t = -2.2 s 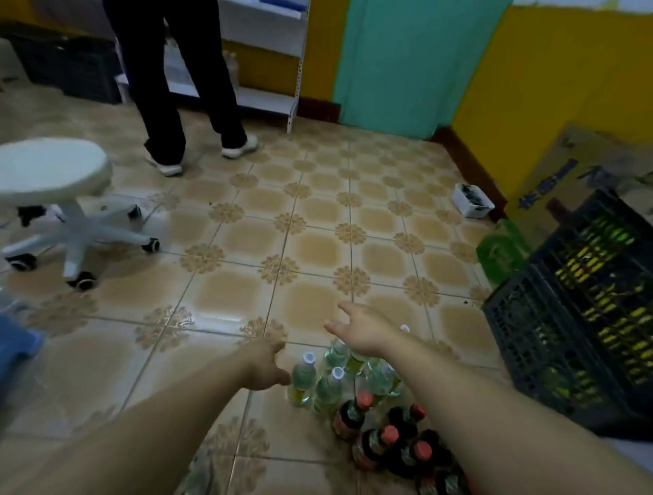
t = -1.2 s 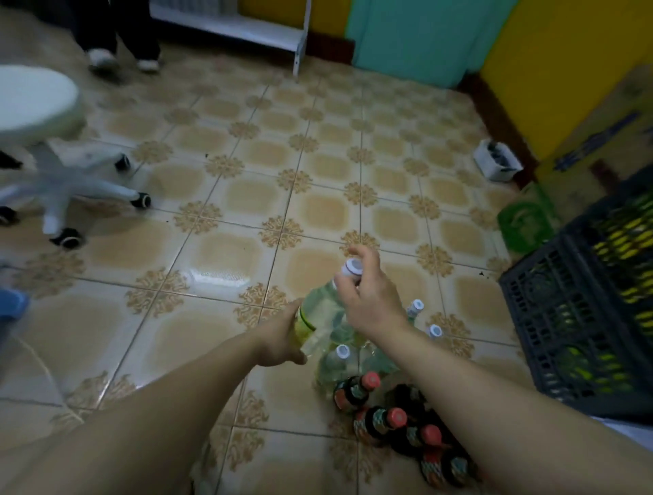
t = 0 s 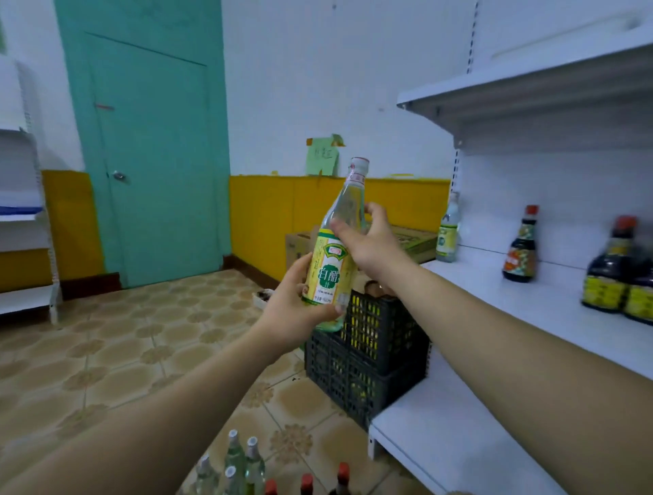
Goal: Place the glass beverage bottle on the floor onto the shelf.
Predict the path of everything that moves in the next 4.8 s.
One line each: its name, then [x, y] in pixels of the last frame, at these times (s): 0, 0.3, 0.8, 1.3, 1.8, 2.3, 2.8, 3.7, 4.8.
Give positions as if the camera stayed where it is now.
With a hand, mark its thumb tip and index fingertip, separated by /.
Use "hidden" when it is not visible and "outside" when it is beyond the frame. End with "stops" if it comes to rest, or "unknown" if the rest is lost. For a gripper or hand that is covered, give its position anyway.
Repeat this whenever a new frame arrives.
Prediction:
clear glass vinegar bottle: [335, 250] [425, 256] [543, 266] [512, 255] [482, 239] [471, 232] stops
left hand: [345, 310]/[319, 252] [428, 316]/[408, 257] [530, 322]/[523, 266] [467, 295]/[461, 289] [455, 283]/[444, 274] [454, 283]/[445, 273] [455, 284]/[444, 275] [430, 290]/[421, 272] [185, 464]/[168, 443]
right hand: [327, 216]/[357, 202] [416, 239]/[437, 210] [533, 258]/[570, 228] [499, 254]/[528, 225] [472, 247]/[502, 222] [465, 239]/[489, 221] [463, 237]/[487, 220] [446, 252]/[461, 243] [212, 395]/[228, 373]

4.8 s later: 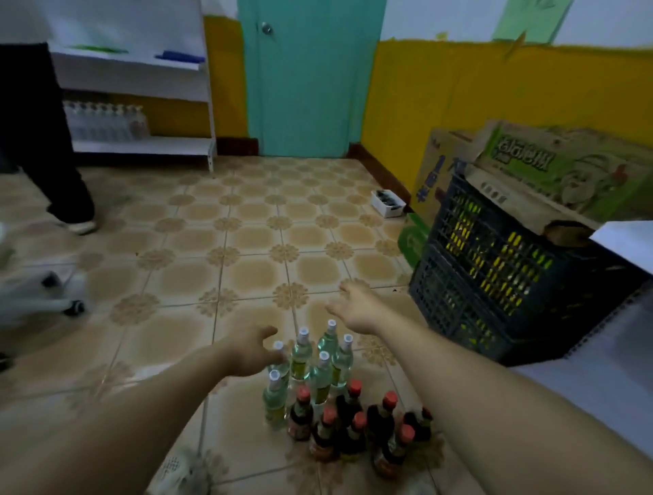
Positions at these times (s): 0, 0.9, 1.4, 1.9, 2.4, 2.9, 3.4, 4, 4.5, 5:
clear glass vinegar bottle: [280, 364] [270, 357] [268, 285] [401, 184] outside outside outside outside outside outside
left hand: [287, 354]/[275, 323] [260, 364]/[261, 347] [274, 326]/[263, 283] [392, 264]/[377, 181] [649, 269]/[650, 151] outside outside outside stops
right hand: [323, 298]/[342, 279] [275, 347]/[272, 342] [278, 245]/[282, 238] [405, 89]/[426, 84] outside outside outside outside outside outside

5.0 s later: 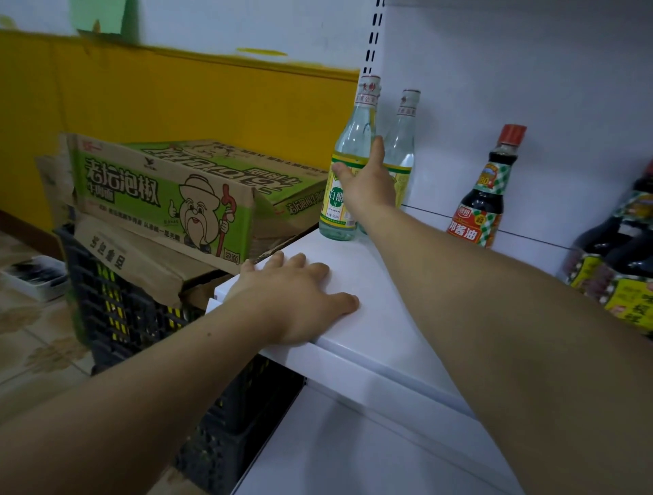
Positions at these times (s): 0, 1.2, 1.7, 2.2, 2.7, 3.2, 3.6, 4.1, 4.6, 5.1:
left hand: [355, 294]/[327, 267] outside/[258, 359] unknown
right hand: [337, 161]/[379, 135] [365, 312]/[390, 237] unknown

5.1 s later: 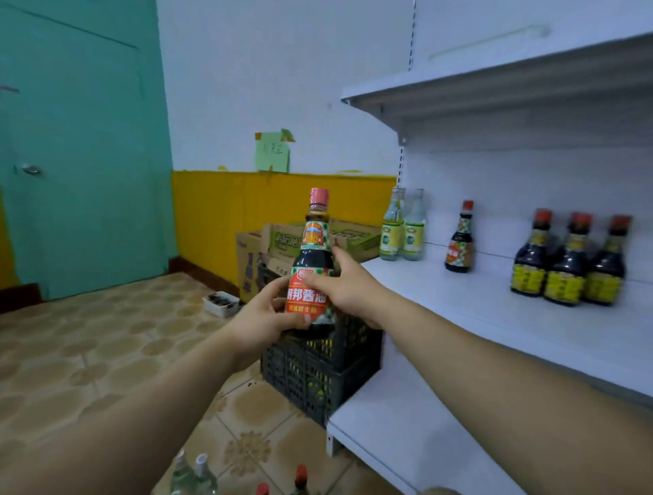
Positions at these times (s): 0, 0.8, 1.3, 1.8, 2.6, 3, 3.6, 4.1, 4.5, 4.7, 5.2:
soy sauce bottle with orange checkered label: [311, 268] [471, 251] [460, 249] [455, 242] stops
soy sauce bottle with orange checkered label: outside outside outside outside outside outside outside outside outside outside [190, 329]
left hand: [310, 326]/[303, 282] [434, 298]/[426, 273] [440, 288]/[428, 279] [440, 289]/[429, 279] [426, 291]/[415, 272] [334, 379]/[322, 345] outside outside outside outside [202, 376]/[185, 341]
right hand: [298, 273]/[311, 250] [459, 256]/[477, 237] [451, 256]/[469, 241] [446, 251]/[464, 238] [426, 261]/[445, 249] [335, 321]/[349, 304] [193, 458]/[209, 430] outside outside [164, 468]/[162, 457] [182, 314]/[188, 310]

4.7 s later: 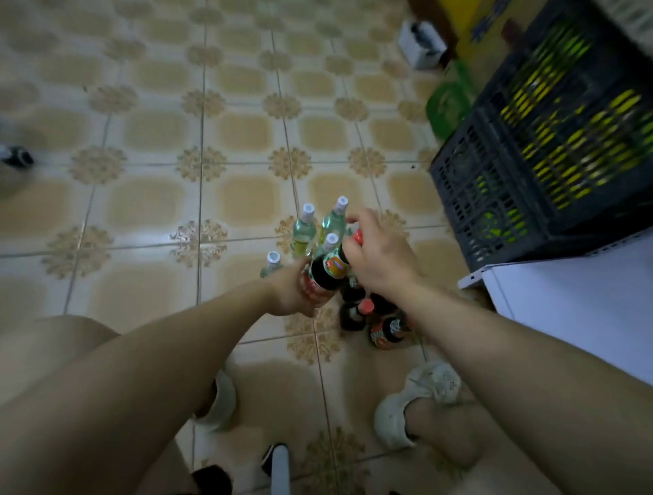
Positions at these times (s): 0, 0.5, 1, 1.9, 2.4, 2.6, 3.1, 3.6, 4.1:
soy sauce bottle with orange checkered label: [326, 272] outside hidden outside outside outside outside outside outside
left hand: [318, 314]/[317, 261] outside unknown
right hand: [347, 233]/[345, 215] outside unknown

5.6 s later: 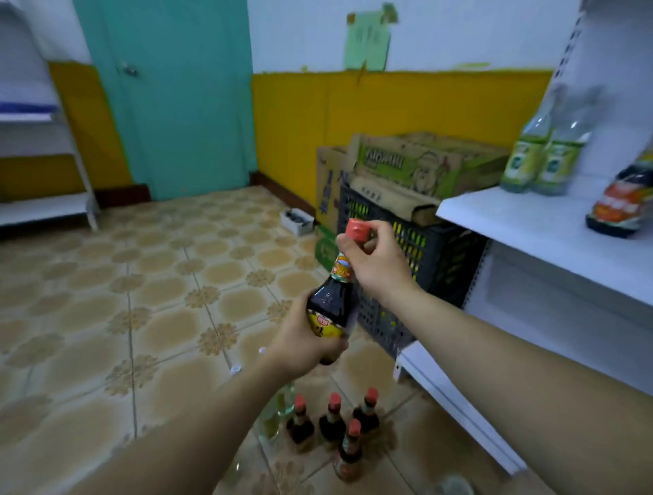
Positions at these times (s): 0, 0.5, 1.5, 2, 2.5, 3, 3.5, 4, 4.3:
soy sauce bottle with yellow label: [336, 291] [541, 194] outside outside outside outside outside outside outside
left hand: [341, 346]/[330, 298] [517, 259]/[510, 184] outside outside outside outside outside outside [532, 334]/[509, 281]
right hand: [335, 233]/[354, 230] [529, 152]/[552, 143] outside outside outside outside outside outside [579, 268]/[602, 245]

